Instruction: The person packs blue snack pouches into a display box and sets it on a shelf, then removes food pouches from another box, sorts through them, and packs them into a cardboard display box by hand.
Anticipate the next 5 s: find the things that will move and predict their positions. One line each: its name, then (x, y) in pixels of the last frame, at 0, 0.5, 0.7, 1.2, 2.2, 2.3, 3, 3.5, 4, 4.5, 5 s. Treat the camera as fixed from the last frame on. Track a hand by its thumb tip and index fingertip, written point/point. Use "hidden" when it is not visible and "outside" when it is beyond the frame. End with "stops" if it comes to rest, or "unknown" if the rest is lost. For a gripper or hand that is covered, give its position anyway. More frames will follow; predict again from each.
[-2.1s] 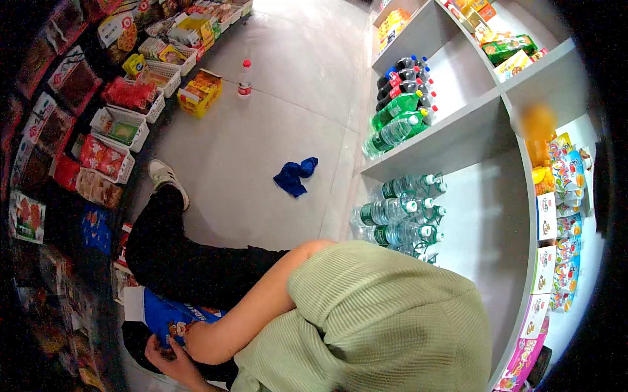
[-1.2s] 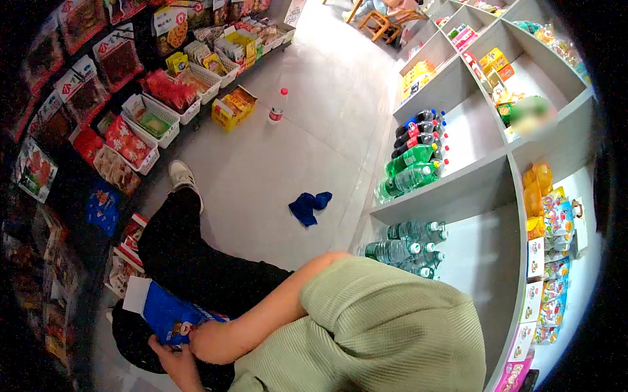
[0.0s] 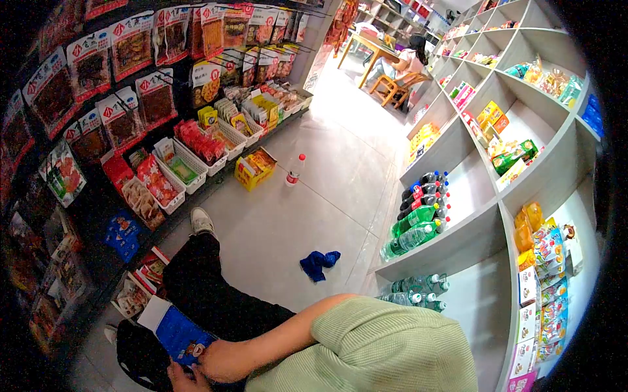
blue snack display box: (182, 335) (181, 336) (181, 336) (181, 337) (185, 338) (187, 339) (216, 347) stops
stack of blue snack pouches: (123, 235) (123, 235) (123, 235) (123, 235) (123, 235) (123, 235) (123, 235) (122, 234) (114, 232) (102, 232) (138, 316)
left hand: (196, 366)/(177, 360) (195, 364)/(176, 358) (193, 363)/(175, 359) (190, 358)/(167, 352) (171, 359)/(160, 353) (159, 354)/(150, 350) (108, 262)/(109, 262) (118, 243)/(115, 246) (119, 233)/(114, 236) (104, 249)/(92, 238) (144, 335)/(119, 316)
right hand: (216, 375)/(217, 368) (219, 377)/(219, 369) (218, 378)/(217, 369) (218, 376)/(218, 368) (208, 374)/(208, 368) (195, 357)/(191, 352) (131, 235)/(129, 229) (129, 238)/(125, 224) (121, 239)/(119, 232) (99, 221)/(98, 219) (133, 314)/(121, 297)

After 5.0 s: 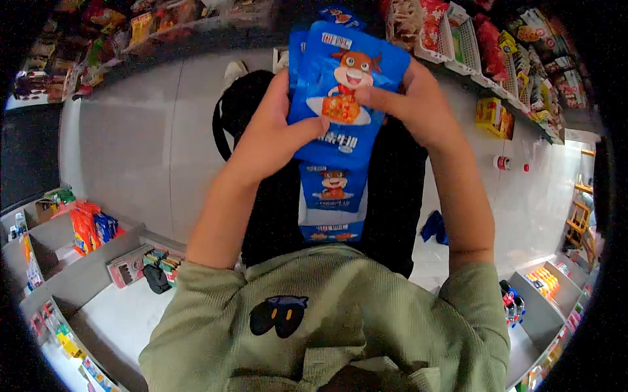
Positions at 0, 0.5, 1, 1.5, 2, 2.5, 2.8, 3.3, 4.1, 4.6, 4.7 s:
stack of blue snack pouches: (343, 96) (345, 162) (336, 171) (333, 195) (334, 195) (334, 195) (334, 195) (334, 195) (334, 195) hidden hidden
small stack of blue snack pouches: (339, 17) (339, 17) (339, 17) (339, 17) (339, 17) (339, 17) outside outside outside (335, 162) (330, 177)
left hand: (328, 123)/(312, 69) (327, 178)/(316, 141) (309, 180)/(298, 158) (307, 177)/(310, 167) (277, 135)/(279, 123) (324, 21)/(324, 23) (338, 30)/(328, 35) (343, 25)/(340, 29) (343, 23)/(343, 11) (319, 194)/(319, 173) (317, 197)/(315, 177)
right hand: (359, 94)/(357, 59) (361, 169)/(366, 129) (356, 175)/(363, 145) (363, 172)/(360, 161) (382, 130)/(382, 118) (377, 32)/(380, 28) (364, 26)/(368, 15) (348, 34)/(352, 27) (374, 9)/(367, 11) (359, 189)/(352, 169) (356, 190)/(351, 171)

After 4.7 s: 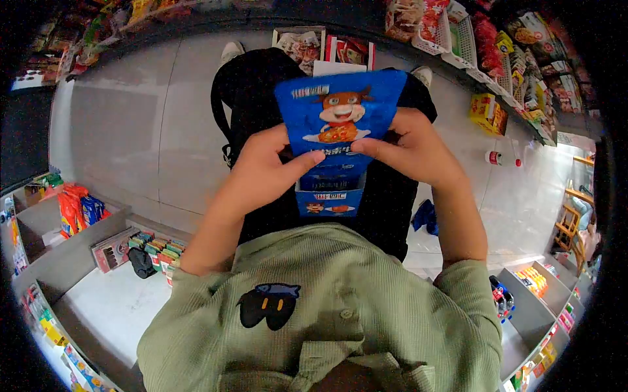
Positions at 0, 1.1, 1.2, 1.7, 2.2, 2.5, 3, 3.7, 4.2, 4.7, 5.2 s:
blue snack display box: (331, 190) (333, 146) (333, 146) (326, 146) (355, 30) outside outside outside outside outside outside
small stack of blue snack pouches: (339, 120) (334, 170) (333, 173) (325, 173) (362, 40) outside outside outside outside outside outside
left hand: (318, 156)/(316, 138) (304, 180)/(293, 160) (303, 183)/(292, 172) (296, 191)/(294, 166) (319, 74)/(311, 64) (331, 8)/(329, 6) (338, 6)/outside (336, 10)/outside outside outside outside
right hand: (360, 149)/(354, 130) (349, 185)/(372, 144) (351, 186)/(373, 145) (335, 182)/(362, 143) (362, 69)/(376, 42) outside outside outside (361, 11)/(362, 9) (360, 6)/outside outside

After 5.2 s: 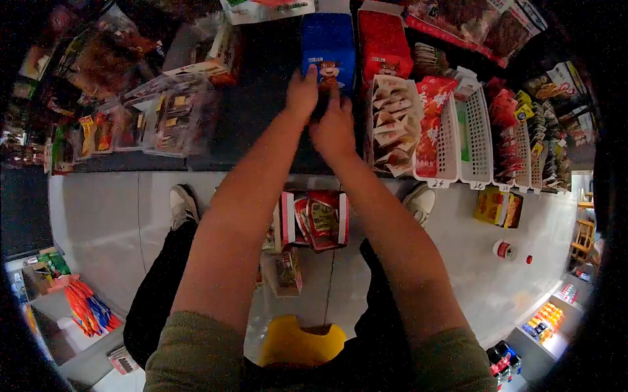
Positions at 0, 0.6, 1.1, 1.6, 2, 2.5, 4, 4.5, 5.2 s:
blue snack display box: (328, 53) (333, 48) (335, 48) (335, 50) (336, 65) stops
left hand: (316, 67)/(309, 66) (317, 57)/(312, 59) (322, 57)/(315, 59) (323, 61)/(312, 63) (294, 87)/(287, 85) (228, 225)/(233, 219) (228, 298)/(226, 272) (220, 293)/(217, 267) (220, 295)/(215, 267)
right hand: (316, 121)/(337, 85) (322, 112)/(343, 79) (322, 114)/(344, 80) (318, 116)/(342, 80) (311, 142)/(321, 104) (349, 254)/(344, 232) (327, 309)/(331, 285) (335, 300)/(341, 277) (329, 311)/(335, 286)

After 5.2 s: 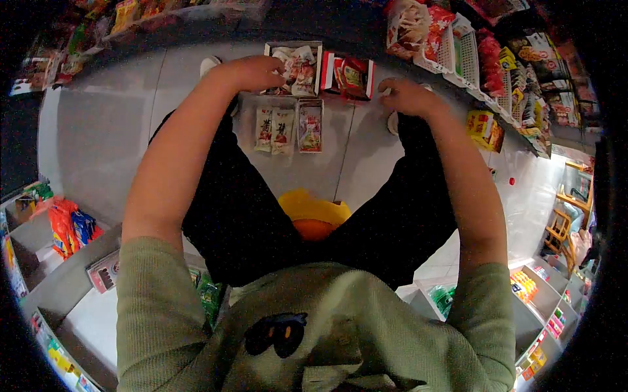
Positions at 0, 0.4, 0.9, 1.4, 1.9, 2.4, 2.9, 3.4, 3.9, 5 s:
left hand: (286, 84)/(281, 70) (283, 83)/(280, 70) (282, 83)/(280, 70) (282, 84)/(279, 72) (280, 81)/(276, 69) stops

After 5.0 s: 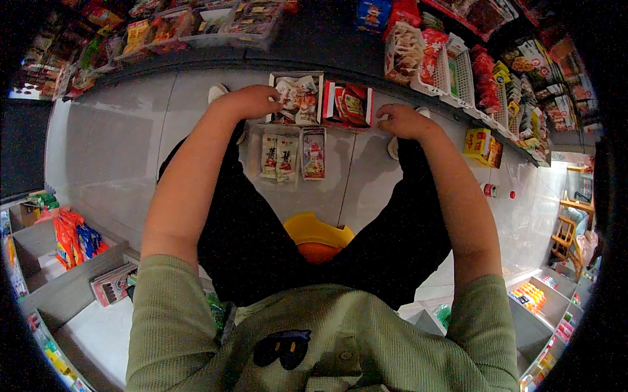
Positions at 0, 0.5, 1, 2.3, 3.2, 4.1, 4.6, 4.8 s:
cardboard box of red food pouches: (347, 104) (347, 104) (347, 104) (358, 127) (336, 217) (337, 212) (362, 176) (378, 145)
right hand: (379, 127)/(379, 118) (379, 127)/(379, 118) (386, 115)/(395, 119) (391, 130)/(394, 129) (388, 213)/(393, 210) (389, 207)/(394, 200) (406, 171)/(407, 166) (412, 144)/(415, 142)

